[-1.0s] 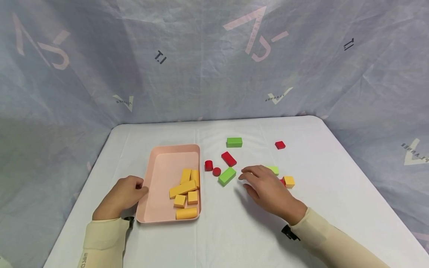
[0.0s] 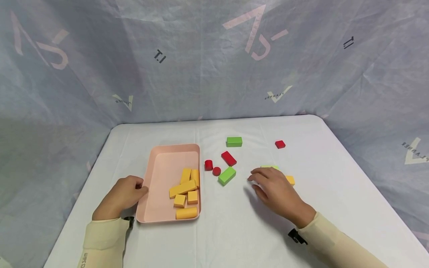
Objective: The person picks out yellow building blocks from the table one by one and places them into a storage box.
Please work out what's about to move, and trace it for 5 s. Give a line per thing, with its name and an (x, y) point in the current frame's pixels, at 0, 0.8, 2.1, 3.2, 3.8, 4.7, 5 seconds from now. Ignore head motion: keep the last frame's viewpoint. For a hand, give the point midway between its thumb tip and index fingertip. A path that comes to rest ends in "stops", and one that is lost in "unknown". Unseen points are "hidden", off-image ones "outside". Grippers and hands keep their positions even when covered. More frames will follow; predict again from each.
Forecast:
right hand: (252, 185) (260, 187) (279, 180) (284, 185) (285, 186) stops

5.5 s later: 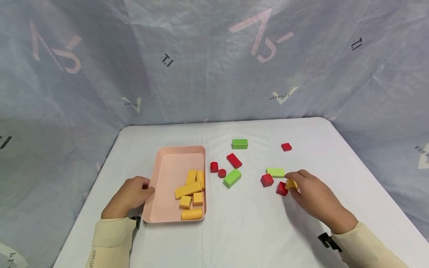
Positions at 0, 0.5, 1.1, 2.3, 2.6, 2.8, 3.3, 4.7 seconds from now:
small yellow cube block: (291, 185) (284, 185) (267, 185) (251, 186) (247, 186) (244, 186) (238, 185) (216, 185)
right hand: (290, 186) (281, 187) (266, 186) (249, 187) (245, 187) (242, 187) (234, 186) (212, 187)

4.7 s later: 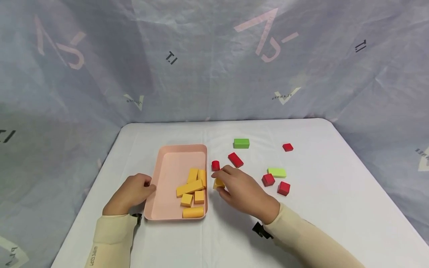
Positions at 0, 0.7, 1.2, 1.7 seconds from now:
small yellow cube block: (219, 184) (207, 185) (204, 187) (197, 189)
right hand: (214, 186) (205, 187) (201, 189) (195, 190)

